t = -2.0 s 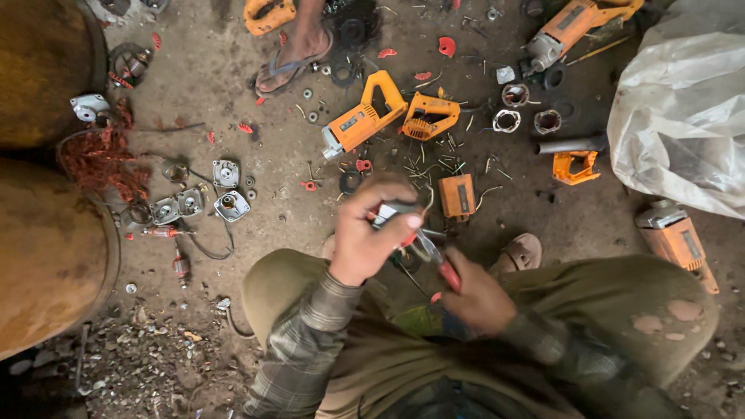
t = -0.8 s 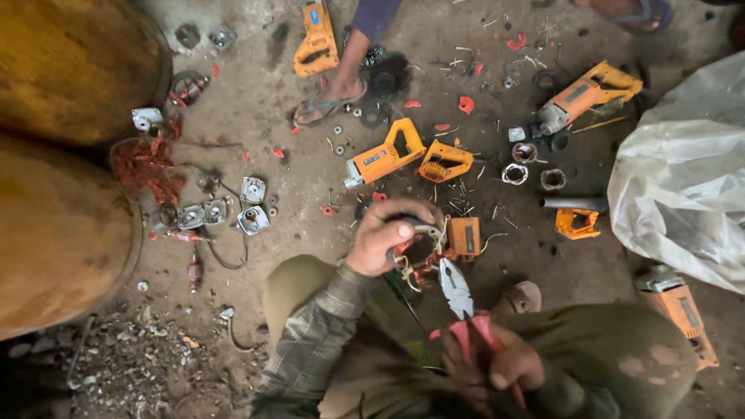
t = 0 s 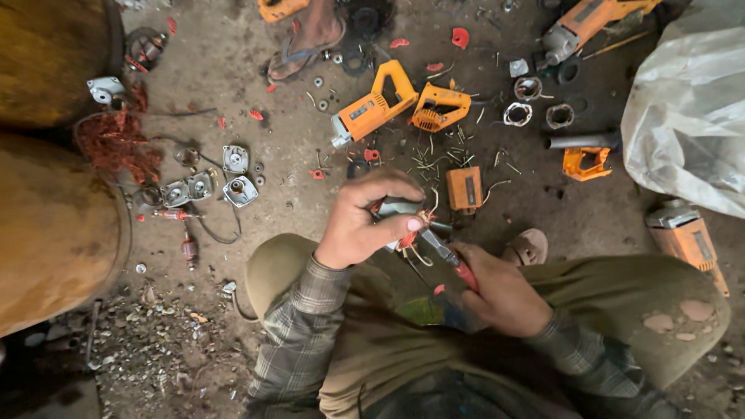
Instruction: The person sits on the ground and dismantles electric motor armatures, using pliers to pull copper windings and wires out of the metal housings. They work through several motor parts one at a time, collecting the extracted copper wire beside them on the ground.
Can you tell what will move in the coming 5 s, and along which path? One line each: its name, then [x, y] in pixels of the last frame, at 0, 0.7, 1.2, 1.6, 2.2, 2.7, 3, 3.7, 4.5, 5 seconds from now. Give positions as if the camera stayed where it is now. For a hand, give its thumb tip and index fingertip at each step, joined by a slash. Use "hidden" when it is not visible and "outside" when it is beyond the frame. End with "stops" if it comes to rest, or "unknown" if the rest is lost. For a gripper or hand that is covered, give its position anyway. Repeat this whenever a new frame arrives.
metal motor stator with copper windings: [403, 219] [413, 212] [407, 212] [410, 219] [396, 194] [401, 208] [423, 209] [421, 216] stops
red-handled pliers: [455, 263] [450, 260] [456, 280] [453, 303] [460, 272] [447, 254] [448, 251] [434, 252] [429, 257] [426, 254]
left hand: [415, 222]/[416, 200] [434, 220]/[428, 189] [394, 216]/[414, 184] [384, 220]/[435, 203] [408, 196]/[409, 171] [419, 206]/[411, 181] [426, 205]/[424, 183] [423, 203]/[422, 192] [416, 196]/[412, 191] [422, 201]/[413, 192]
right hand: [464, 290]/[453, 243] [450, 286]/[455, 258] [460, 323]/[435, 273] [493, 366]/[466, 339] [472, 314]/[439, 283] [455, 281]/[449, 237] [447, 279]/[448, 237] [448, 279]/[440, 236] [433, 276]/[433, 241] [433, 274]/[435, 243]

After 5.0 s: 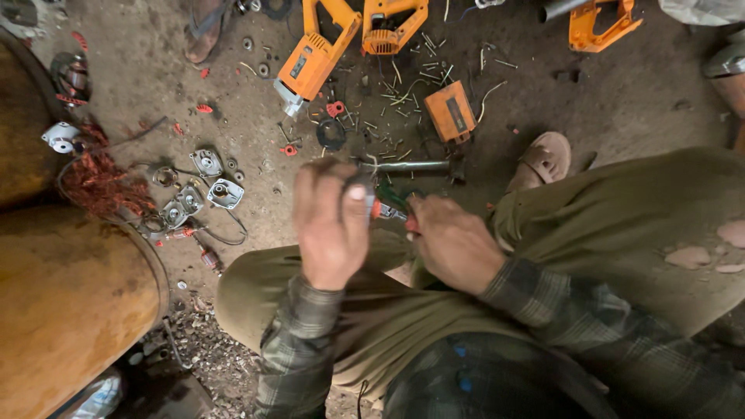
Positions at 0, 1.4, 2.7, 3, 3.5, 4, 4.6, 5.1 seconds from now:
metal motor stator with copper windings: [363, 198] [335, 211] [378, 196] [345, 207] [342, 236] [341, 216] [355, 213] [343, 205]
red-handled pliers: [405, 219] [441, 222] [417, 217] [416, 223] [426, 262] [442, 229] [418, 221] [417, 219]
left hand: [357, 185]/[351, 171] [306, 187]/[337, 173] [375, 189]/[366, 168] [313, 185]/[336, 172] [297, 212]/[343, 207] [312, 198]/[334, 180] [342, 197]/[345, 176] [311, 182]/[337, 168]
right hand: [419, 238]/[412, 203] [435, 252]/[428, 234] [428, 232]/[422, 213] [415, 243]/[416, 216] [428, 295]/[419, 286] [451, 248]/[443, 229] [430, 236]/[412, 202] [412, 240]/[419, 219]

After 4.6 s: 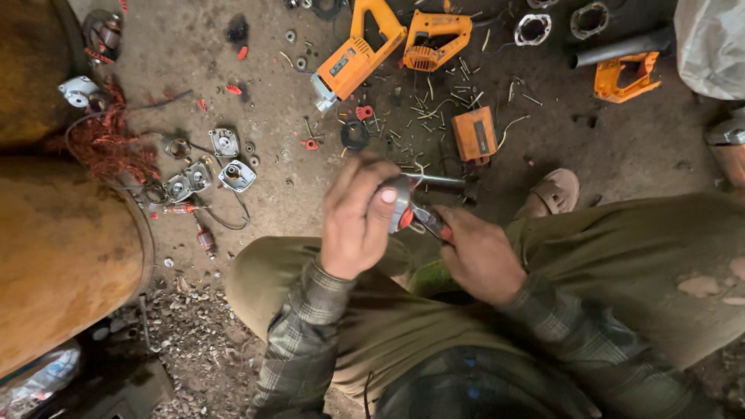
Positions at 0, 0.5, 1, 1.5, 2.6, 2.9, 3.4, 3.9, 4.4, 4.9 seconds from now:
metal motor stator with copper windings: [397, 205] [381, 198] [313, 173] [406, 218] [417, 203] [398, 206] [403, 210] [393, 226] [394, 202] [429, 211]
red-handled pliers: [439, 228] [436, 227] [454, 302] [476, 207] [507, 198] [470, 229] [456, 234] [454, 281] [482, 243] [486, 204]
left hand: [390, 187]/[392, 170] [358, 171]/[379, 164] [275, 146]/[304, 141] [384, 188]/[410, 182] [388, 180]/[409, 165] [379, 188]/[393, 169] [396, 194]/[404, 172] [368, 189]/[409, 197] [376, 171]/[400, 170] [413, 197]/[429, 176]
right hand: [447, 244]/[436, 210] [429, 246]/[437, 228] [452, 319]/[452, 296] [444, 245]/[451, 204] [471, 222]/[479, 193] [472, 250]/[465, 211] [460, 254]/[447, 219] [454, 306]/[441, 296] [483, 266]/[486, 250] [454, 214]/[449, 194]

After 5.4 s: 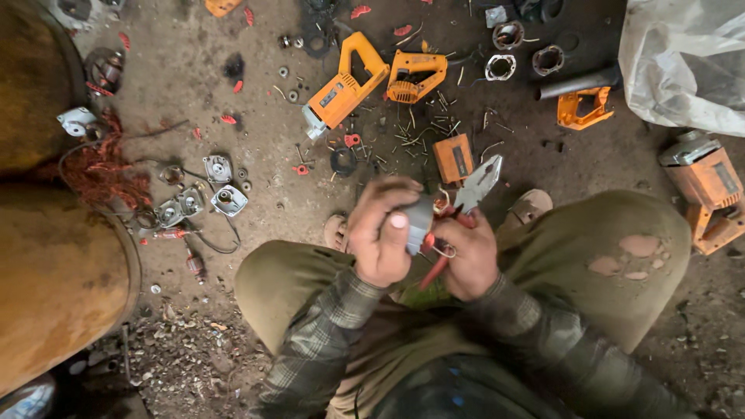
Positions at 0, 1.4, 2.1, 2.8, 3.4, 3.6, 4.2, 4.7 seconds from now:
metal motor stator with copper windings: [419, 223] [292, 136] [341, 109] [370, 127] [384, 127] [375, 130] [358, 157] [353, 150]
red-handled pliers: [463, 211] [435, 196] [410, 169] [405, 188] [403, 184] [408, 181] [429, 193] [439, 191]
left hand: [400, 216]/[411, 196] [243, 128]/[272, 76] [331, 113]/[331, 65] [371, 144]/[346, 97] [390, 148]/[359, 100] [391, 137]/[352, 88] [327, 122]/[367, 124] [323, 122]/[358, 113]
right hand: [435, 223]/[431, 211] [454, 240]/[433, 208] [419, 201]/[405, 173] [397, 221]/[397, 203] [382, 200]/[374, 145] [387, 198]/[394, 145] [436, 226]/[419, 175] [450, 225]/[441, 209]

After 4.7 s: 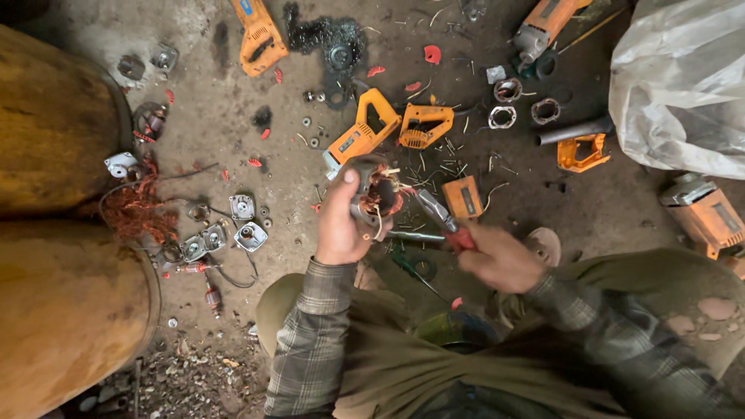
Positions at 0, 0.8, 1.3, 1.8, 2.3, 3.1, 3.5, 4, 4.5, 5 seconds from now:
metal motor stator with copper windings: [375, 194] [380, 198] [401, 206] [403, 208] [377, 213] [374, 196] [381, 204] [386, 209] [385, 208] [393, 245]
red-handled pliers: [452, 230] [440, 232] [443, 231] [438, 233] [432, 258] [451, 235] [447, 233] [446, 232] [439, 237] [448, 313]
left hand: [350, 171]/[379, 163] [377, 193]/[382, 164] [414, 214]/[396, 174] [418, 215]/[396, 176] [336, 194]/[392, 184] [347, 186]/[377, 166] [370, 200]/[385, 170] [386, 207]/[386, 173] [382, 202]/[384, 176] [369, 229]/[426, 244]
right hand: [463, 262]/[454, 248] [448, 257]/[435, 222] [454, 252]/[441, 212] [433, 251]/[443, 234] [423, 294]/[427, 281] [460, 260]/[457, 242] [455, 254]/[442, 219] [436, 251]/[448, 228] [438, 261]/[440, 235] [464, 364]/[443, 343]

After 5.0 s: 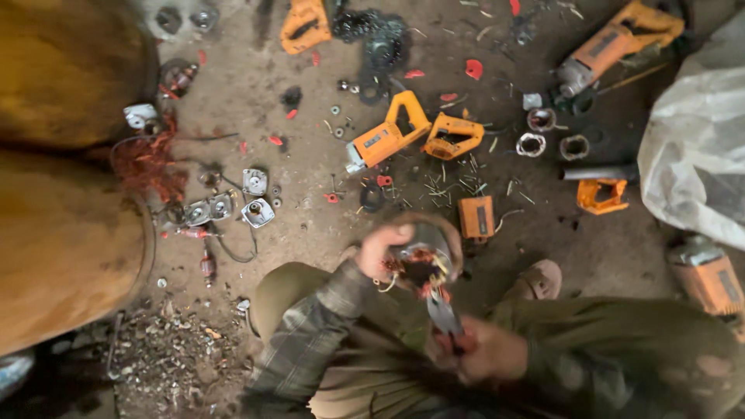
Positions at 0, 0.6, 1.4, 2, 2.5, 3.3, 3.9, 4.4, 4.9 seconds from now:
metal motor stator with copper windings: [419, 256] [427, 226] [422, 234] [424, 239] [425, 210] [419, 239] [433, 241] hidden hidden
red-handled pliers: [451, 331] [487, 301] [468, 270] [453, 315] [478, 297] [462, 278] [463, 273] hidden hidden
left hand: [400, 235]/[450, 260] [404, 200]/[451, 199] [420, 226]/[433, 205] [394, 213]/[449, 218] [396, 187]/[451, 191] [414, 232]/[429, 208] [442, 243]/[446, 215] unknown
right hand: [459, 384]/[440, 359] [493, 349]/[462, 325] [474, 296]/[470, 254] [460, 363]/[436, 324] [502, 361]/[460, 332] [463, 298]/[469, 279] [472, 298]/[460, 270] [412, 253]/[412, 213] [422, 299]/[423, 266]

